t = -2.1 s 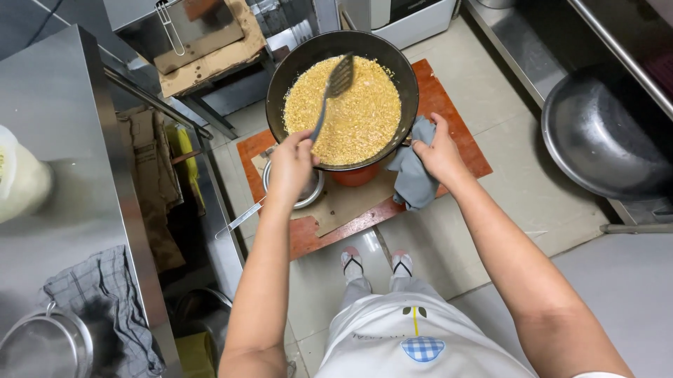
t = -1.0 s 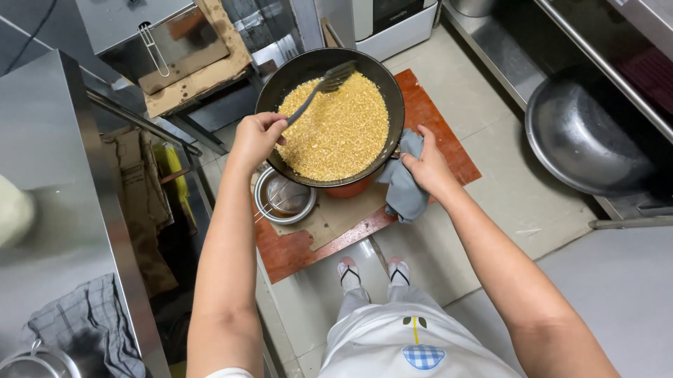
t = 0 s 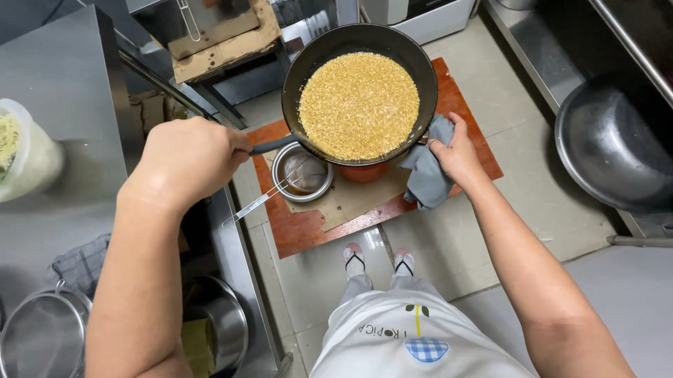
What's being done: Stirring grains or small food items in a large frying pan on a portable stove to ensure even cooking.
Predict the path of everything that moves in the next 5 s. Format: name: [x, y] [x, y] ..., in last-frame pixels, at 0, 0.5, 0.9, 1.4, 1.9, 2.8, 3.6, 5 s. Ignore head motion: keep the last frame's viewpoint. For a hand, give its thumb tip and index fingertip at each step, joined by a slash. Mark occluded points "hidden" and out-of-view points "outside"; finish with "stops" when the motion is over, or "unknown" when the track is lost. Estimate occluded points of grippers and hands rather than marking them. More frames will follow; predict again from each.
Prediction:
dark slotted spatula: [284, 141] [287, 115] [277, 99] [285, 94] [304, 118] [340, 150] [344, 113] [353, 134]
left hand: [237, 157]/[241, 157] [245, 136]/[250, 140] [232, 110]/[235, 120] [232, 95]/[243, 102] [253, 118]/[255, 119] [292, 166]/[298, 164] [311, 162]/[317, 155] [320, 170]/[323, 162]

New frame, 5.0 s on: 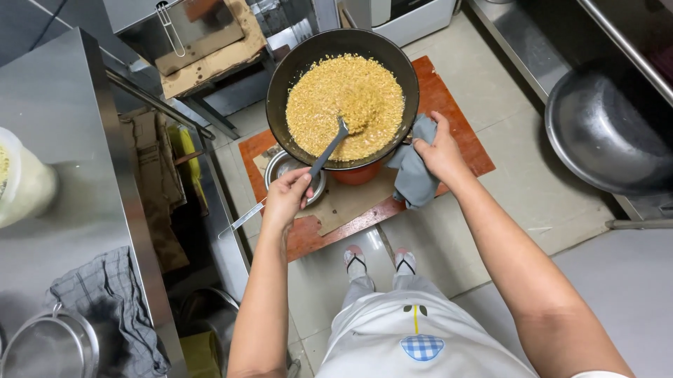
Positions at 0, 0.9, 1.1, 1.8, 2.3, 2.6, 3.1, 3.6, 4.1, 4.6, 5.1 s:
dark slotted spatula: [339, 139] [336, 131] [323, 124] [270, 100] [315, 127] [328, 121] [343, 142] [272, 103] [320, 142] [323, 116] [329, 125]
left hand: [309, 176]/[311, 169] [310, 187]/[308, 173] [303, 184]/[303, 171] [263, 150]/[261, 140] [287, 154]/[291, 149] [294, 171]/[297, 160] [306, 183]/[309, 173] [267, 156]/[264, 146] [296, 166]/[299, 160] [306, 169]/[307, 158] [307, 171]/[309, 161]

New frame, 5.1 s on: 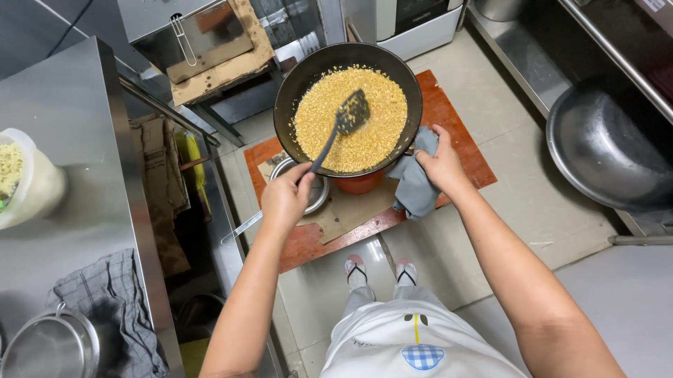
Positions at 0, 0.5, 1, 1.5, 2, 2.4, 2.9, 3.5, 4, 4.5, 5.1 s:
dark slotted spatula: [334, 132] [276, 109] [330, 81] [352, 132] [310, 165] [342, 131] [334, 126] [321, 143] [326, 153] [338, 157] [343, 130]
left hand: [312, 176]/[314, 166] [270, 144]/[269, 139] [306, 111]/[306, 102] [306, 157]/[306, 154] [271, 202]/[277, 197] [313, 181]/[317, 167] [316, 180]/[320, 167] [318, 190]/[318, 184] [326, 195]/[325, 190] [338, 195]/[335, 195] [336, 176]/[331, 179]

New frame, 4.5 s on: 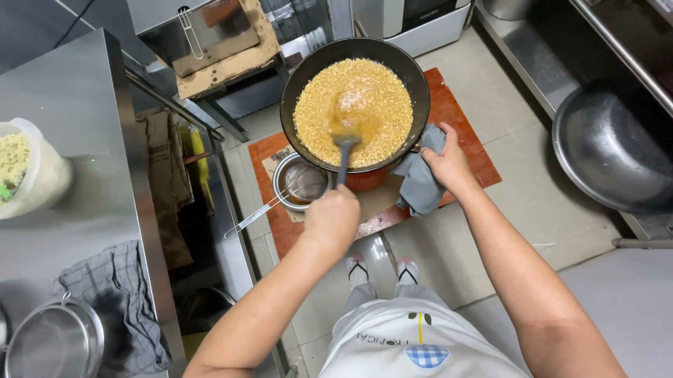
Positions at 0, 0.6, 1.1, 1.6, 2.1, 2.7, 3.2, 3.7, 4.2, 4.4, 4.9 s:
dark slotted spatula: [345, 154] [351, 127] [313, 134] [291, 134] [307, 98] [278, 116] [311, 82] [365, 100] [303, 144] [307, 160] [326, 164]
left hand: [344, 192]/[342, 192] [342, 173]/[337, 176] [280, 173]/[283, 170] [264, 171]/[264, 172] [273, 131]/[278, 122] [269, 154]/[272, 142] [291, 115]/[293, 109] [318, 117]/[323, 115] [252, 159]/[259, 158] [263, 177]/[269, 176] [282, 182]/[288, 179]

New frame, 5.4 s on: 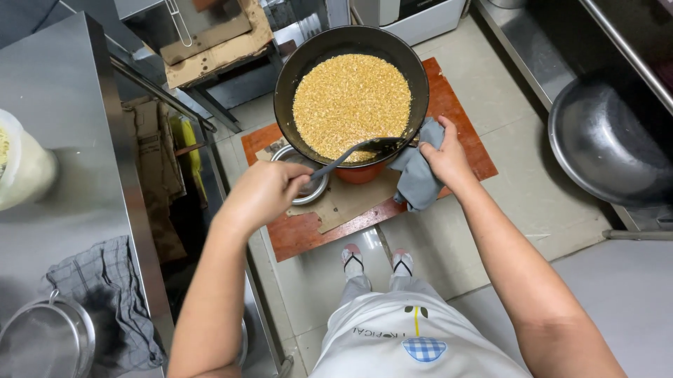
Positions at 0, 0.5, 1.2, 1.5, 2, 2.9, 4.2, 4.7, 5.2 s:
dark slotted spatula: [347, 153] [364, 145] [377, 131] [340, 115] [275, 107] [400, 137] [344, 140] [341, 120] [328, 116]
plain gray cloth: [419, 171] [418, 171] [418, 171] [419, 170] [422, 172] [511, 275] [461, 277] stops
left hand: [307, 178]/[313, 175] [328, 179]/[336, 174] [348, 173]/[352, 167] [319, 163]/[322, 154] [274, 161]/[269, 150] [381, 161]/[382, 156] [317, 176]/[320, 168] [322, 183]/[322, 169] [308, 169]/[308, 157]
right hand: [419, 144]/[439, 119] [419, 145]/[439, 119] [419, 145]/[440, 119] [418, 144]/[439, 118] [426, 143]/[449, 122] [532, 256]/[560, 253] [471, 254]/[493, 248] stops

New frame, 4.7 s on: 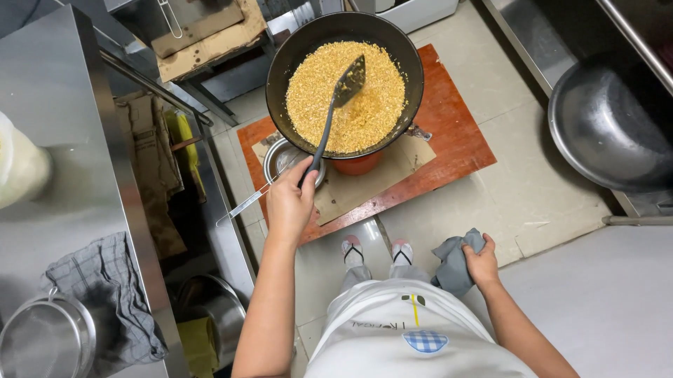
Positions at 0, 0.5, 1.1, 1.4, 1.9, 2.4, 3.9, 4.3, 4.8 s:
dark slotted spatula: [331, 108] [319, 105] [310, 103] [336, 102] [349, 115] [345, 137] [331, 114] [280, 97] [279, 74]
plain gray cloth: [455, 264] [456, 265] [460, 270] [457, 268] [453, 265] [454, 268] [427, 162] stops
left hand: [314, 173]/[314, 159] [299, 159]/[299, 147] [285, 129]/[289, 123] [305, 144]/[308, 134] [319, 164]/[322, 151] [303, 176]/[307, 167] [304, 167]/[306, 156] [271, 145]/[268, 135] [262, 110]/[259, 105]
right hand: [464, 242]/[485, 235] [465, 243]/[486, 236] [470, 250]/[491, 243] [466, 248]/[488, 240] [461, 244]/[482, 234] [463, 249]/[483, 239] [432, 128]/[432, 110] [420, 131]/[429, 115] [419, 133]/[426, 116]

